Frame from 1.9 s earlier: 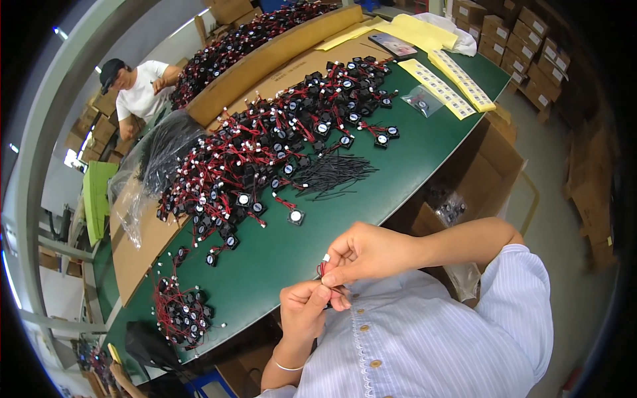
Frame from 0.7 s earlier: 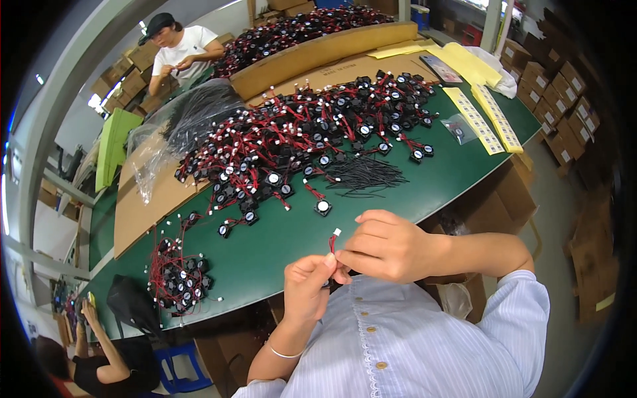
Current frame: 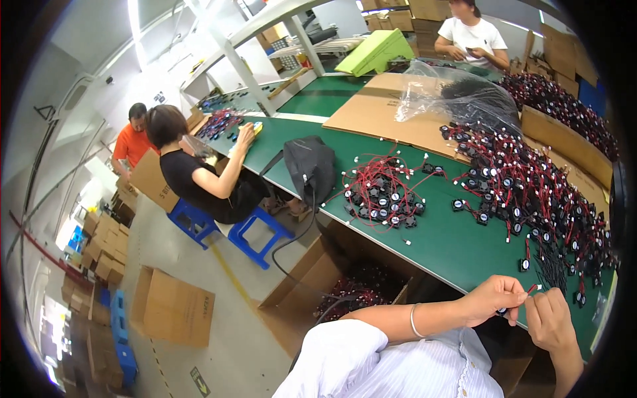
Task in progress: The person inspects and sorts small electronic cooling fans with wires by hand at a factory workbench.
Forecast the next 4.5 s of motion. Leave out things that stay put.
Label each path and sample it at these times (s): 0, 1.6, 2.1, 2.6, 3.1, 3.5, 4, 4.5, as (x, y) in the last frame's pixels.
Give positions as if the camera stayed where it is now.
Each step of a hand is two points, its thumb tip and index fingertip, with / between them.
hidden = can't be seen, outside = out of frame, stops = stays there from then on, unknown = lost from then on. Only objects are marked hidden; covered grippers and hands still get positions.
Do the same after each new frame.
small black cooling fan with red wires: (503, 310) (485, 293) (498, 311) (507, 299) (506, 298) (505, 286) (502, 310) (520, 286)
left hand: (525, 293)/(519, 304) (499, 272)/(497, 276) (505, 287)/(504, 289) (505, 305)/(504, 304) (506, 282)/(505, 279) (507, 286)/(505, 284) (513, 288)/(517, 291) (521, 284)/(525, 292)
right hand: (530, 313)/(533, 300) (527, 290)/(535, 271) (515, 298)/(520, 297) (506, 309)/(499, 314) (511, 298)/(524, 283) (505, 293)/(506, 285) (508, 296)/(501, 289) (515, 297)/(515, 288)

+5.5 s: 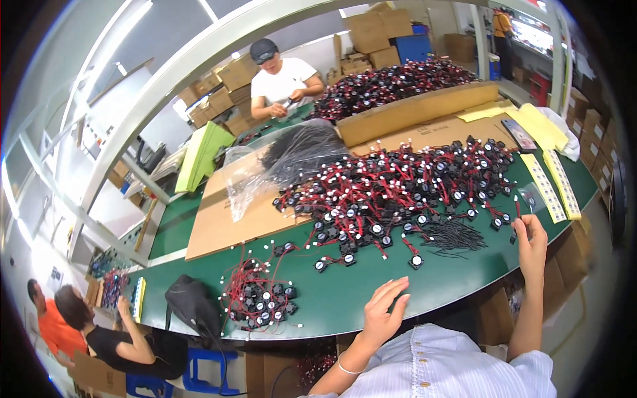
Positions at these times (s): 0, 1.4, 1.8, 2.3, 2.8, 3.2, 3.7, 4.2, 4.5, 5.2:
small black cooling fan with red wires: (280, 251) (280, 251) (280, 251) (280, 251) (290, 287) hidden hidden hidden (388, 327) (395, 331)
left hand: (408, 295)/(407, 283) (405, 294)/(406, 289) (410, 300)/(412, 296) (315, 286)/(309, 284) (271, 269)/(277, 268) (348, 274)/(346, 270) (388, 282)/(379, 270) (410, 288)/(418, 297) (405, 296)/(410, 304) (412, 312)/(417, 315)
right hand: (520, 219)/(519, 226) (438, 182)/(442, 175) (399, 242)/(402, 239) (380, 269)/(385, 264) (339, 279)/(342, 267) (353, 270)/(351, 285) (389, 270)/(381, 270) (410, 272)/(406, 268) (455, 255)/(458, 254) unknown

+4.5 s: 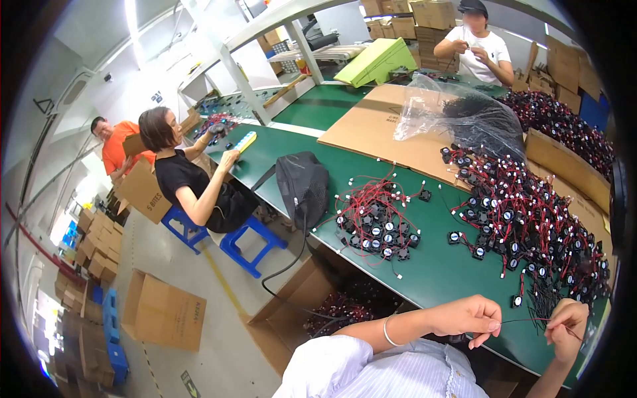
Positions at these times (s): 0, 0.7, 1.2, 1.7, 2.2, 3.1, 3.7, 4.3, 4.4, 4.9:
small black cooling fan with red wires: (459, 337) (460, 345) (479, 331) (455, 257) (462, 266) (474, 282) (494, 290) (489, 308) (487, 312) (488, 316)
left hand: (498, 326)/(492, 335) (490, 343)/(487, 348) (491, 317)/(499, 316) (450, 242)/(461, 227) (480, 279)/(486, 270) (474, 274)/(486, 262) (489, 286)/(503, 274) (499, 285)/(504, 286) (499, 289)/(504, 294) (500, 299)/(502, 304)

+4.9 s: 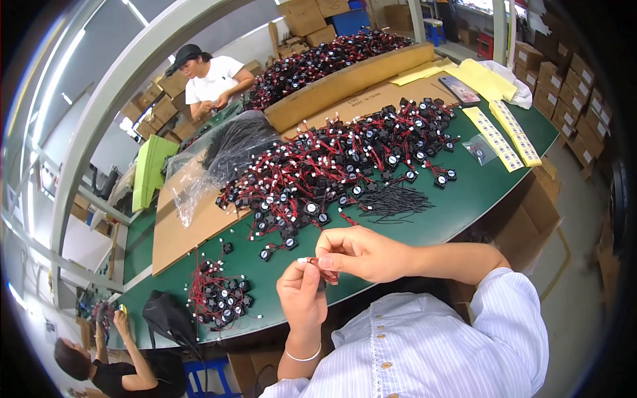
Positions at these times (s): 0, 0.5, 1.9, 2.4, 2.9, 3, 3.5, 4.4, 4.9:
small black cooling fan with red wires: (322, 283) (327, 293) (344, 289) (339, 281) (340, 288) (340, 289) (340, 295) (356, 308) (358, 314)
black twist tie: hidden hidden hidden hidden hidden hidden (376, 215) (343, 291) (347, 299)
left hand: (310, 267)/(321, 265) (321, 274)/(335, 281) (330, 281)/(340, 271) (348, 280)/(350, 277) (364, 284)/(362, 282) (366, 283)/(364, 281) (336, 281)/(346, 284) (354, 297)/(367, 295) (353, 299)/(370, 308)
right hand: (320, 261)/(324, 269) (329, 265)/(323, 268) (353, 285)/(353, 278) (363, 288)/(364, 278) (353, 278)/(353, 279) (351, 275)/(353, 279) (383, 223)/(387, 219) (360, 290)/(358, 294) (359, 292)/(362, 300)

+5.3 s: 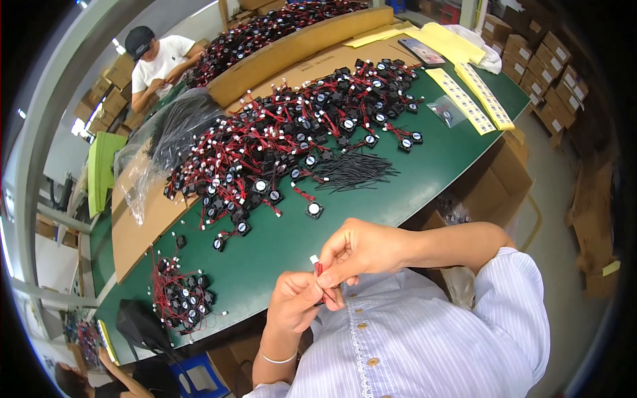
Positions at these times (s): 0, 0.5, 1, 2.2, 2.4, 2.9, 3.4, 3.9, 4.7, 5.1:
small black cooling fan with red wires: (324, 297) (307, 257) (299, 269) (310, 256) (307, 236) (324, 265) (317, 267) (323, 273) (313, 269) (303, 261)
left hand: (313, 285)/(328, 298) (307, 256)/(316, 255) (293, 244)/(306, 246) (299, 234)/(315, 238) (305, 231)/(308, 230) (334, 262)/(331, 261) (304, 249)/(313, 246) (313, 250)/(316, 248) (296, 253)/(298, 258) (294, 255)/(295, 252)
right hand: (320, 278)/(324, 283) (326, 261)/(325, 260) (329, 242)/(314, 233) (323, 236)/(321, 228) (317, 232)/(318, 226) (330, 263)/(334, 262) (332, 252)/(328, 241) (332, 259)/(339, 253) (322, 259)/(312, 246) (312, 260)/(302, 250)

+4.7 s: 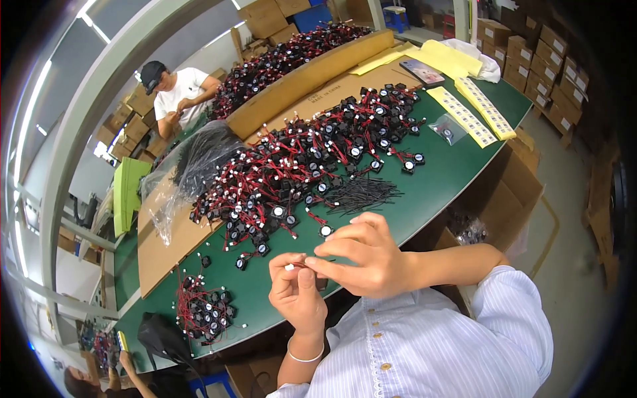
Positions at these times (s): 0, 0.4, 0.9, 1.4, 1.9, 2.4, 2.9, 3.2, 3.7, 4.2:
small black cooling fan with red wires: (320, 282) (311, 275) (314, 279) (320, 283) (345, 222) hidden hidden hidden hidden hidden
small black cooling fan with red wires: hidden hidden hidden hidden hidden hidden hidden (237, 210) (322, 295) (305, 293)
left hand: (305, 269)/(307, 273) (304, 270)/(305, 268) (320, 275)/(320, 267) (306, 273)/(316, 266) (242, 266)/(240, 266) (224, 255)/(224, 254) (214, 262)/(214, 261) (218, 258)/(215, 248) (313, 277)/(330, 275) (286, 278)/(295, 274)
right hand: (327, 273)/(317, 261) (319, 275)/(310, 266) (323, 279)/(320, 278) (320, 274)/(320, 271) (335, 208)/(344, 209) (242, 209)/(243, 203) (227, 206)/(230, 202) (210, 198)/(223, 199) (307, 193)/(308, 191) (353, 171)/(352, 167)

